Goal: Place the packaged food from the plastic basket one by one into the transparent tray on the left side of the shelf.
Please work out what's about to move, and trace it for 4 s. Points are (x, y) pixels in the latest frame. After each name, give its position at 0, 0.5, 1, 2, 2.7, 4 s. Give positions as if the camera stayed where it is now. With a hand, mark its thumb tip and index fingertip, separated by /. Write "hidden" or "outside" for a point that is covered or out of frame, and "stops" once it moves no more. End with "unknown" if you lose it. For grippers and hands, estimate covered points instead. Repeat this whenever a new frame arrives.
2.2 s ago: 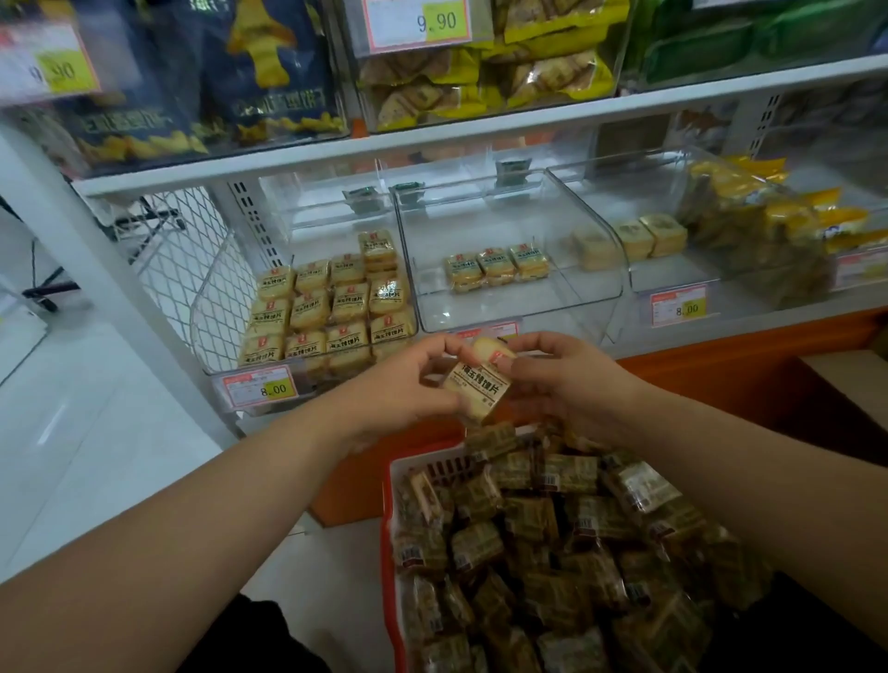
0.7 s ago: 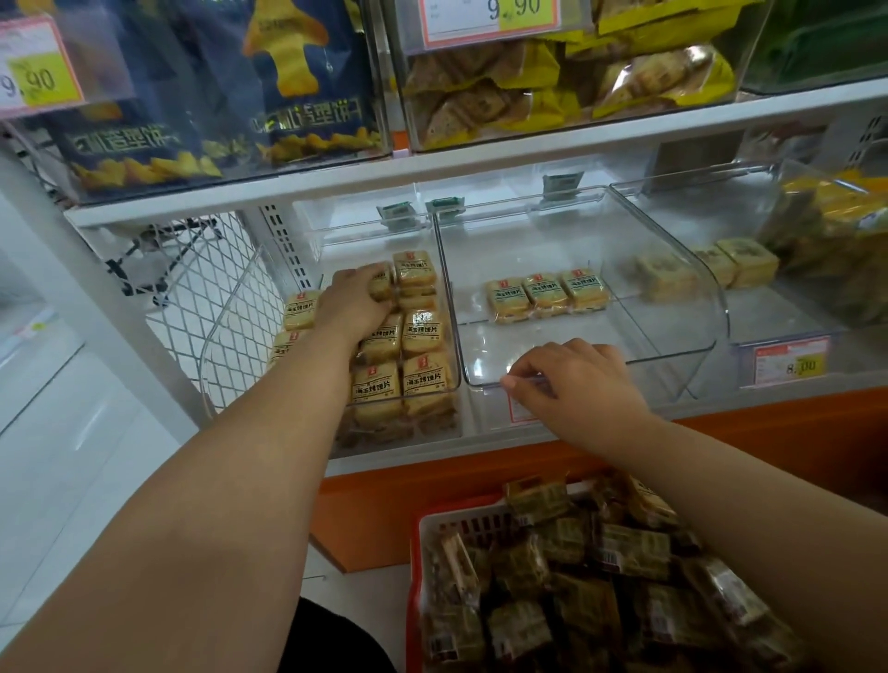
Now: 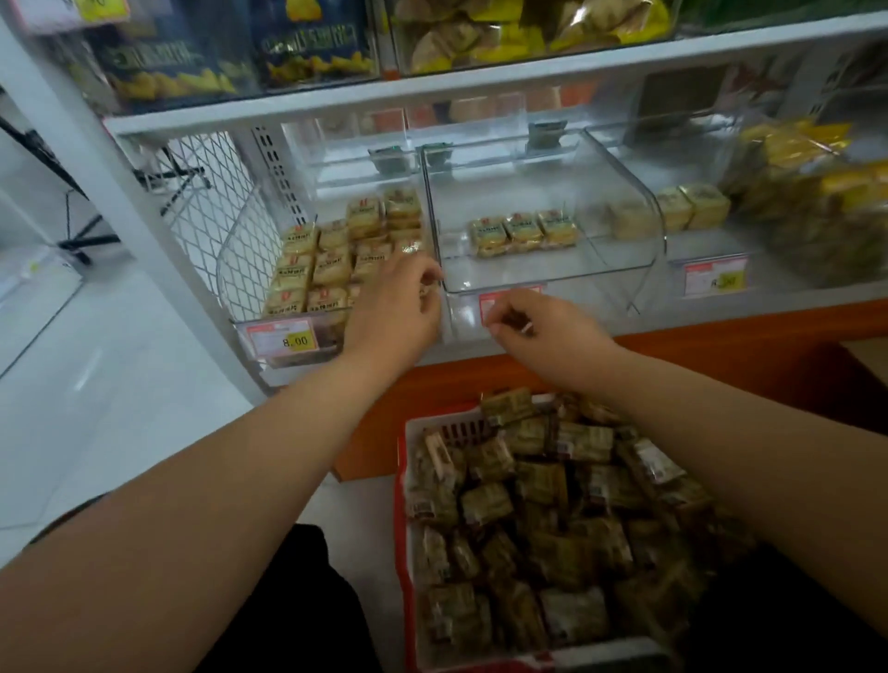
wrapped cracker packet with red logo: hidden hidden (486, 411) (419, 288) (323, 228) (327, 218)
left hand: (436, 285)/(439, 276) (444, 520)/(432, 484) (462, 418)/(473, 392) (446, 336)/(397, 224) (320, 248)/(318, 201) (422, 278)/(426, 248)
right hand: (488, 324)/(482, 323) (512, 453)/(511, 444) (496, 383)/(495, 427) (420, 307)/(421, 307) (448, 268)/(465, 257) (472, 322)/(476, 310)

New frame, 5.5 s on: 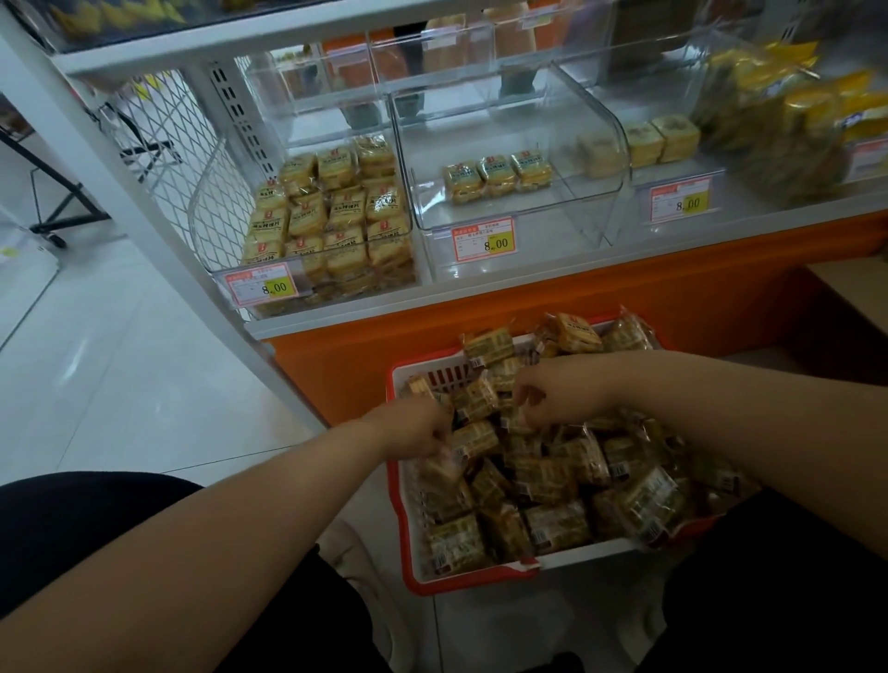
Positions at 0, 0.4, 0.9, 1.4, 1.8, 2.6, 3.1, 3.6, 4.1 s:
wrapped cracker packet with red logo: (440, 472) (472, 365) (423, 244) (269, 151) (262, 151) (263, 167) (264, 176) stops
left hand: (448, 448)/(443, 449) (457, 326)/(460, 345) (441, 298)/(414, 192) (284, 199)/(253, 123) (249, 178)/(246, 128) (284, 200)/(280, 149) (343, 188)/(325, 136) (350, 182)/(347, 133) (373, 155)/(382, 137)
right hand: (513, 418)/(509, 397) (477, 389)/(471, 365) (421, 262)/(426, 258) (380, 145)/(390, 150) (382, 161)/(385, 157) (379, 163)/(381, 158) (378, 162)/(380, 155) (381, 169)/(380, 158) (385, 171)/(383, 165)

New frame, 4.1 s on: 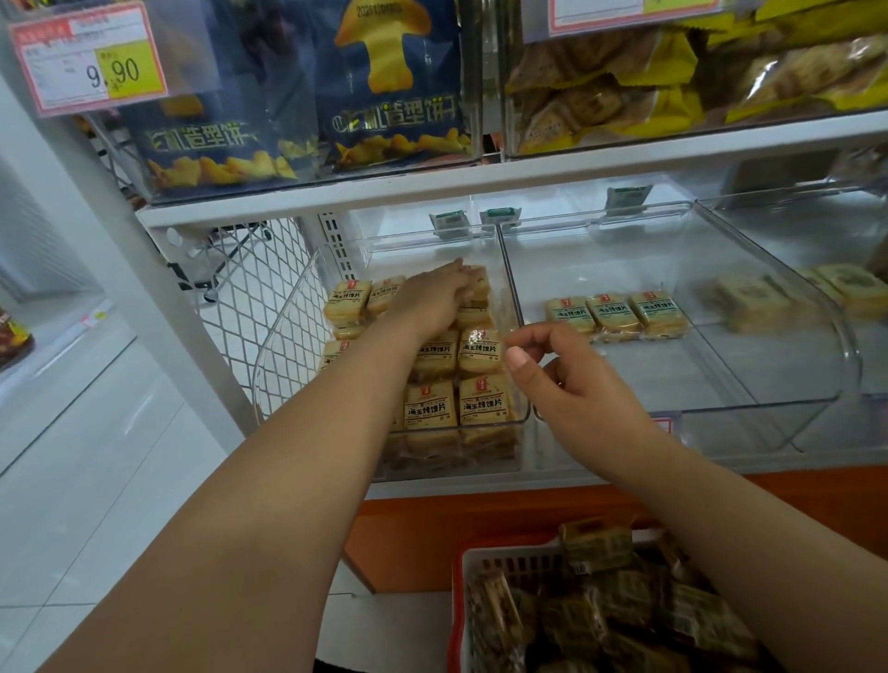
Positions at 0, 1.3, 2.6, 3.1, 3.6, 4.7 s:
wrapped cracker packet with red logo: hidden hidden outside outside (652, 658) (479, 333)
left hand: (470, 287)/(482, 265) (456, 310)/(454, 261) outside outside (582, 641)/(636, 614) (497, 362)/(478, 305)
right hand: (507, 349)/(504, 338) (510, 350)/(505, 341) outside outside (669, 598)/(633, 602) (601, 370)/(613, 363)

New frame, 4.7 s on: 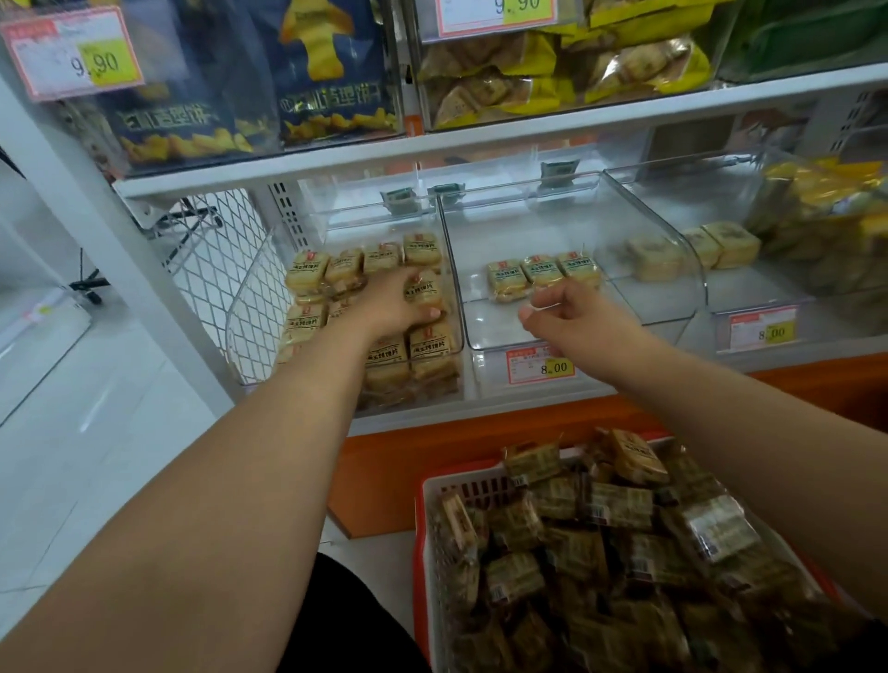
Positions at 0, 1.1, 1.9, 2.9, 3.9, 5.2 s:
wrapped cracker packet with red logo: outside outside outside (484, 430) (384, 291) (380, 295)
left hand: (441, 313)/(423, 267) (469, 455)/(471, 455) (527, 633)/(535, 648) (520, 478)/(479, 331) (400, 319)/(392, 268) (472, 536)/(487, 500)
right hand: (513, 303)/(526, 300) (509, 537)/(514, 524) (575, 624)/(585, 619) (496, 414)/(490, 394) (496, 322)/(507, 298) (557, 543)/(555, 533)

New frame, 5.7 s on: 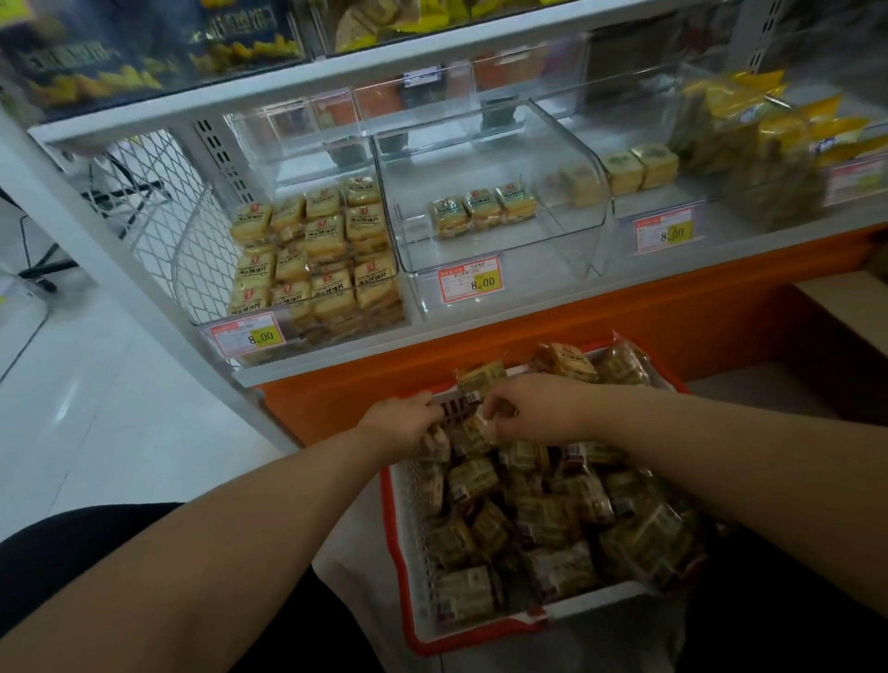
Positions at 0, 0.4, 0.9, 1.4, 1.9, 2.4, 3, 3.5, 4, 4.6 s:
wrapped cracker packet with red logo: (434, 441) (470, 369) (425, 327) (430, 325) (258, 205) (283, 247) (290, 249) (285, 249) stops
wrapped cracker packet with red logo: (480, 379) (480, 379) (480, 379) (480, 379) (480, 379) (480, 379) (480, 379) (480, 379) (480, 379) (508, 372)
left hand: (419, 431)/(441, 414) (442, 380)/(461, 358) (446, 368)/(430, 254) (419, 373)/(434, 244) (280, 245)/(247, 180) (289, 278)/(269, 225) (315, 270)/(280, 219) (326, 265)/(294, 212) (490, 423)/(482, 397) (491, 387)/(495, 368)
right hand: (484, 422)/(477, 414) (484, 361)/(479, 381) (437, 317)/(435, 326) (411, 275)/(418, 277) (391, 201)/(408, 198) (403, 218)/(418, 216) (402, 231)/(418, 223) (438, 307)/(449, 294) (503, 368)/(511, 364) (525, 356)/(535, 361)

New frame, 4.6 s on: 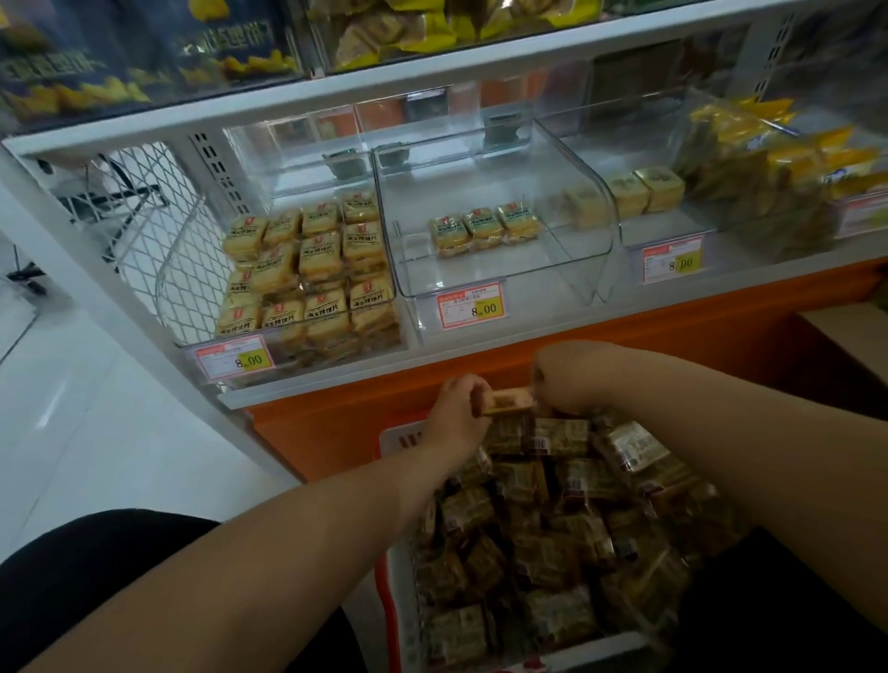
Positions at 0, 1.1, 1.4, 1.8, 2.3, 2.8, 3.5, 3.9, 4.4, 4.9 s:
wrapped cracker packet with red logo: (506, 401) (370, 278) (332, 240) (233, 228) (233, 275) stops
wrapped cracker packet with red logo: (545, 559) (545, 559) (545, 559) (545, 559) (545, 559) (545, 559) (545, 559) (545, 559) (552, 571) (508, 433)
left hand: (489, 414)/(493, 395) (399, 323)/(366, 218) (353, 287)/(345, 189) (236, 268)/(223, 185) (247, 295)/(261, 247) (300, 280)/(287, 238) (356, 286)/(348, 255) (489, 548)/(490, 508) (544, 569)/(547, 537) (479, 426)/(495, 396)
right hand: (526, 387)/(535, 391) (360, 305)/(391, 284) (339, 272)/(367, 249) (364, 259)/(381, 235) (364, 267)/(378, 244) (364, 274)/(374, 254) (410, 339)/(413, 321) (501, 500)/(496, 497) (527, 543)/(549, 545) (520, 427)/(495, 429)

